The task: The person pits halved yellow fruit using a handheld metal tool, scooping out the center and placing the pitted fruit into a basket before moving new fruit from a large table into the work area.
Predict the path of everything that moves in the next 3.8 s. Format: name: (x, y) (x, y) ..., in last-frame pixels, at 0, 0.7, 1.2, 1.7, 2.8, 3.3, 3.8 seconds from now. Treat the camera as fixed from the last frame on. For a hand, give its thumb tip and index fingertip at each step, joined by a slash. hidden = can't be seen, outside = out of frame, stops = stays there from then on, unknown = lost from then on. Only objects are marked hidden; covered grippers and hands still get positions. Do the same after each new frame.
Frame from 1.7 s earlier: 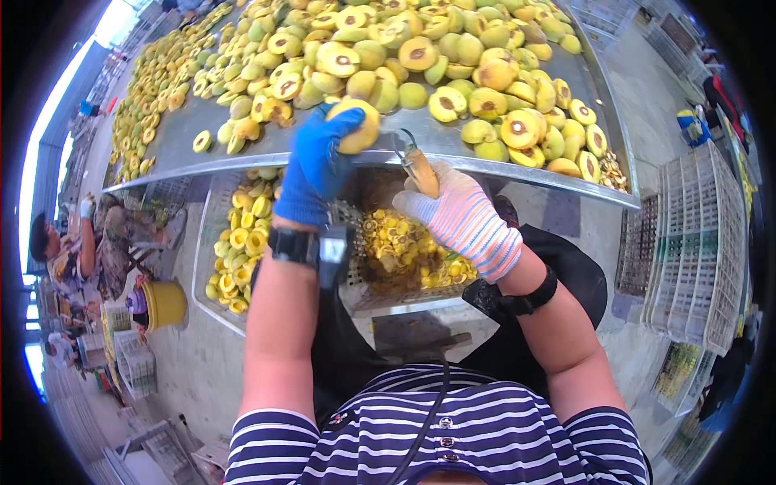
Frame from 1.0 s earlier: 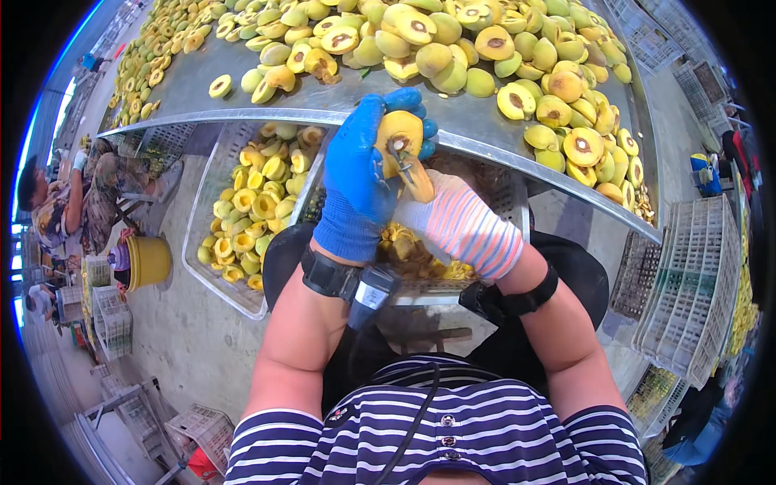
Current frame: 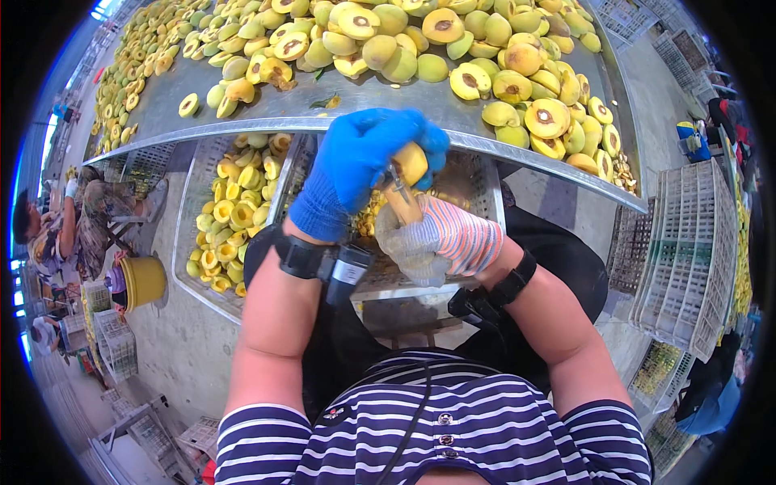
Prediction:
wooden-handled metal pitting tool: (401, 199) (395, 208) (411, 236) (451, 255) (380, 246) (390, 246) (408, 250)
yellow peach half: (406, 164) (336, 156) (229, 259) hidden hidden hidden hidden
left hand: (394, 105)/(427, 126) (298, 127)/(336, 105) (211, 247)/(216, 246) (263, 187)/(245, 169) (237, 282)/(230, 273) (260, 304)/(262, 299) (262, 233)/(241, 197)
right hand: (388, 247)/(381, 242) (400, 254)/(403, 249) (416, 270)/(423, 250) (467, 280)/(460, 273) (387, 269)/(383, 259) (389, 272)/(393, 256) (406, 275)/(409, 256)

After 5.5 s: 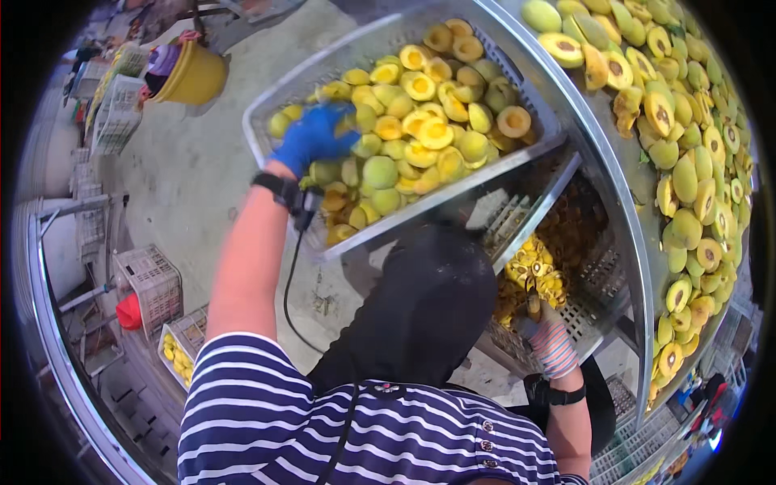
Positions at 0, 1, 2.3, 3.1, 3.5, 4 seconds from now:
wooden-handled metal pitting tool: (533, 304) (558, 358) (645, 360) (629, 403) (621, 351) (630, 340)
bruised orange-yellow peach piece: (627, 107) (627, 107) (704, 225) (670, 398) (679, 327) (657, 338)
left hand: (363, 134)/(363, 108) (413, 172)/(419, 155) (710, 175)/(700, 180) (686, 372)/(693, 360) (660, 306)/(699, 302) (647, 325)/(678, 301)
right hand: (529, 324)/(528, 305) (534, 373)/(546, 362) (626, 376)/(638, 346) (602, 426)/(610, 393) (594, 379)/(607, 357) (614, 359)/(630, 351)

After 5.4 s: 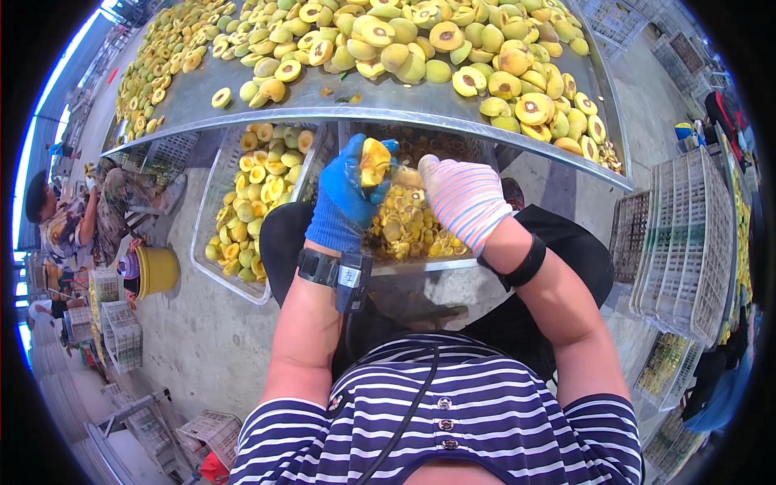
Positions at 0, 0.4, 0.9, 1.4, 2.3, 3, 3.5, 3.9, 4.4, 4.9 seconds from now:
wooden-handled metal pitting tool: (406, 177) (414, 166) (411, 168) (400, 190) (423, 190) (419, 185) (406, 194) (401, 193) (405, 193) (434, 208)
bruised orange-yellow peach piece: (375, 162) (381, 171) (384, 182) (362, 167) (399, 171) (394, 166) (394, 175) (394, 172) (363, 173) (333, 175)
left hand: (382, 160)/(385, 144) (381, 164)/(391, 166) (366, 156)/(387, 163) (333, 139)/(369, 135) (383, 143)/(407, 147) (361, 140)/(393, 137) (383, 141)/(402, 133) (384, 125)/(413, 138) (399, 120)/(420, 138) (308, 126)/(346, 129)
right hand: (428, 186)/(435, 178) (442, 161)/(445, 160) (436, 172)/(441, 167) (407, 212)/(421, 197) (431, 207)/(445, 198) (398, 219)/(403, 221) (389, 228)/(396, 229) (384, 224)/(390, 226) (393, 222)/(394, 227) (429, 231)/(435, 226)

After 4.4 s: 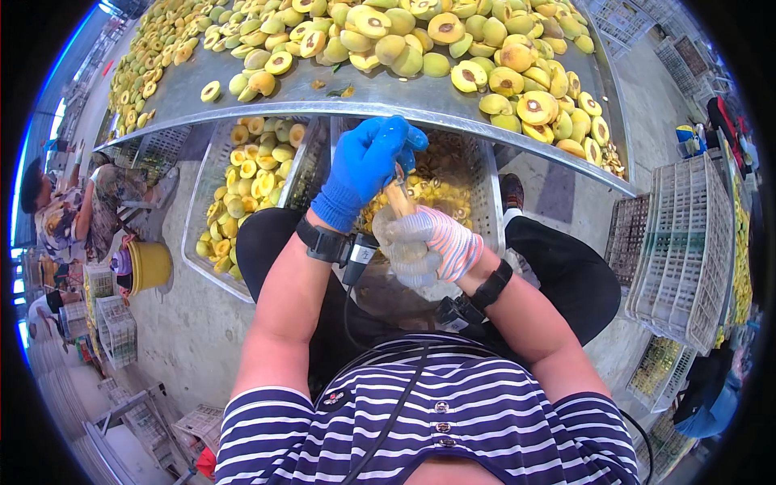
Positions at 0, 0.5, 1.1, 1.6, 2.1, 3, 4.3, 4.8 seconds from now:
wooden-handled metal pitting tool: (398, 196) (429, 209) (534, 93) (437, 115) (387, 146) (404, 165) (505, 116) (395, 131)
bruised orange-yellow peach piece: (354, 174) (322, 175) hidden hidden hidden hidden hidden hidden
round yellow peach half: (537, 108) (537, 108) (456, 104) (388, 108) (370, 123) (409, 137) hidden hidden
yellow-green peach half: (469, 76) (469, 76) (469, 76) (469, 76) (469, 76) (469, 76) (449, 97) (350, 113)
left hand: (393, 118)/(416, 137) (296, 124)/(337, 126) (316, 81)/(336, 68) (357, 77)/(391, 63) (328, 78)/(378, 81) (406, 77)/(432, 118) (458, 88)/(456, 82) (316, 82)/(365, 70)
right hand: (385, 227)/(386, 232) (423, 234)/(430, 227) (532, 106)/(552, 99) (415, 132)/(429, 122) (378, 171)/(391, 160) (391, 203)/(390, 206) (479, 133)/(493, 131) (377, 146)/(397, 127)

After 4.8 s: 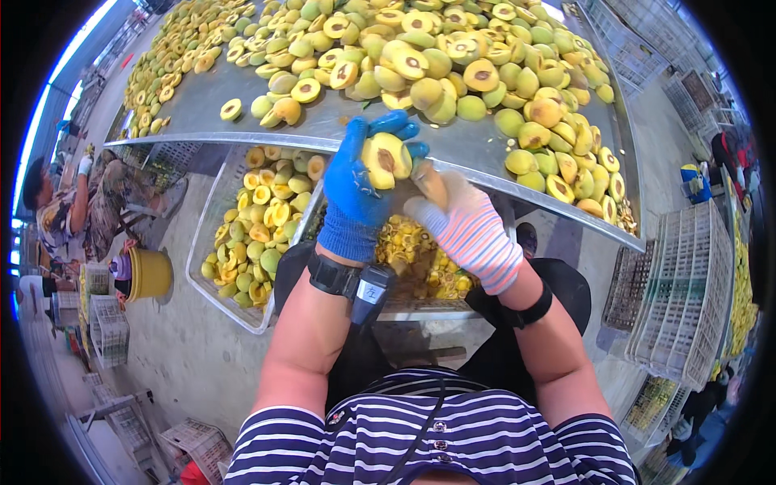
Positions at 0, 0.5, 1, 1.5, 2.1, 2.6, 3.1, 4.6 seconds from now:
wooden-handled metal pitting tool: (429, 183) (401, 200) (419, 210) (423, 223) (471, 243) (532, 211) (561, 153) (578, 78)
yellow-green peach half: (386, 160) (380, 177) (410, 179) (421, 191) hidden hidden hidden hidden
pile of unpitted peach halves: (443, 61) (443, 61) (443, 61) (443, 61) (443, 61) (443, 61) (465, 56) (436, 67)
left hand: (352, 122)/(403, 114) (357, 130)/(404, 141) (409, 129)/(438, 158) (401, 144)/(433, 173) (237, 179)/(252, 173) (412, 140)/(414, 120) (555, 189)/(565, 179) (421, 135)/(420, 120)
right hand: (411, 199)/(431, 179) (401, 220)/(420, 206) (404, 243)/(404, 240) (413, 262)/(413, 260) (483, 255)/(480, 249) (552, 238)/(538, 222) (564, 169)/(564, 154) (582, 88)/(581, 74)

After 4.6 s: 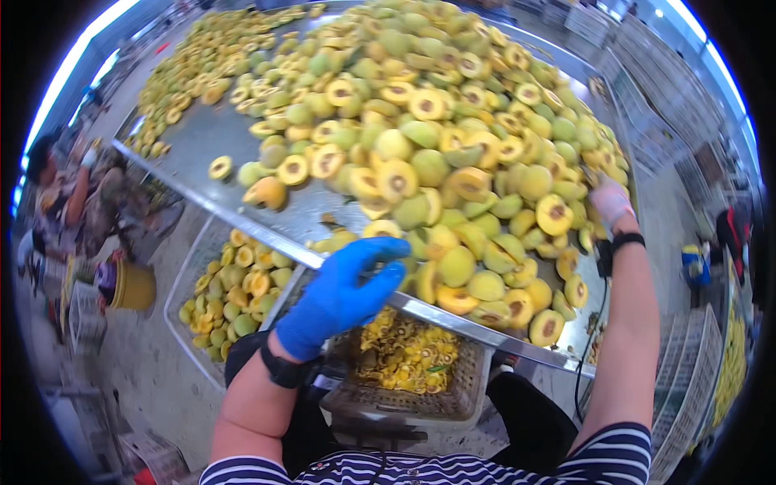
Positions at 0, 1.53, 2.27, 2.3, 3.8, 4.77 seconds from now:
wooden-handled metal pitting tool: (593, 177) (378, 55) (431, 124) (438, 123) (403, 309) (374, 338)
yellow peach half: hidden hidden hidden hidden (366, 292) (367, 309)
pile of unpitted peach halves: (443, 152) (403, 149) (420, 168) (422, 168) (445, 200) (445, 200)
left hand: (397, 272)/(402, 249) (311, 94)/(313, 89) (354, 137)/(348, 104) (346, 130)/(340, 103) (324, 236)/(382, 232) (370, 261)/(398, 282)
right hand: (596, 189)/(597, 171) (397, 67)/(394, 58) (435, 149)/(431, 131) (442, 145)/(437, 125) (382, 330)/(406, 301) (356, 367)/(364, 349)

